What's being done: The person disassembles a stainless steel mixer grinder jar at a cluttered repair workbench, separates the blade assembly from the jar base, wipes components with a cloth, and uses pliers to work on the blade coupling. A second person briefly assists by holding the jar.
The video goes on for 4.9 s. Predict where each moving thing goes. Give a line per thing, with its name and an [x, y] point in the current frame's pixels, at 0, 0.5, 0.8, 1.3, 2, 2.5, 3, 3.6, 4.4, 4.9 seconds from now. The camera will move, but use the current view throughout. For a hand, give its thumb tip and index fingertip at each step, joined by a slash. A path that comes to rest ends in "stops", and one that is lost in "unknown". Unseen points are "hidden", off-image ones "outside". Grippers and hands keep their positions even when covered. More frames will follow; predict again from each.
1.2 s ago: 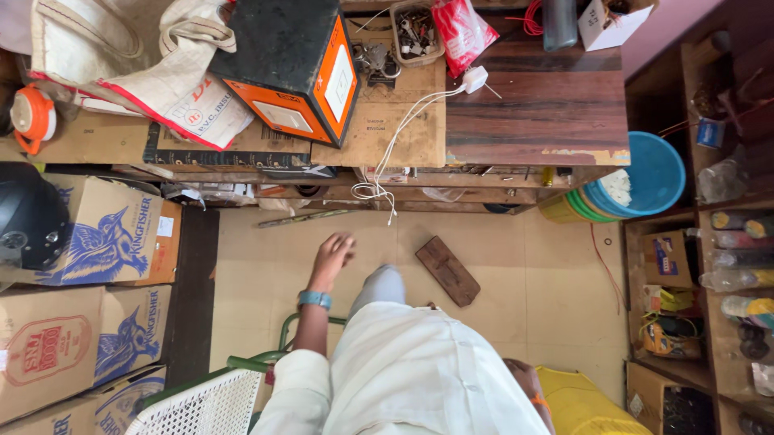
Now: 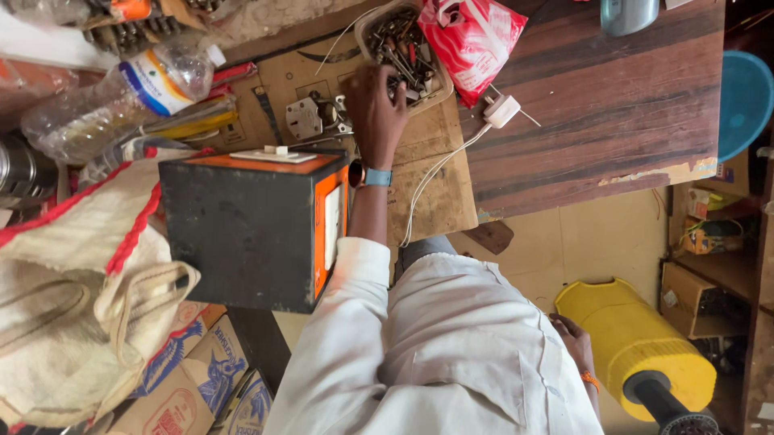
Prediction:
small plastic tub of screws and metal parts: [405, 54] [405, 54] [405, 54] [405, 54] [403, 60] [423, 120] [425, 119] [438, 119] [444, 121] [444, 100]
left hand: [411, 72]/[395, 56] [389, 61]/[390, 17] [436, 82]/[406, 16] [391, 54]/[384, 20] [382, 90]/[352, 46] [397, 144]/[385, 127] [390, 139]/[367, 123] [397, 140]/[395, 138] [400, 140]/[393, 140] [399, 254]/[392, 242]
right hand: [551, 309]/[546, 305] [571, 288]/[562, 279] [553, 303]/[545, 298] [551, 303]/[543, 297] [557, 282]/[549, 274] [443, 136]/[439, 128] [410, 136]/[409, 123] [402, 147]/[392, 112] [442, 118]/[416, 99] [522, 191]/[516, 188]

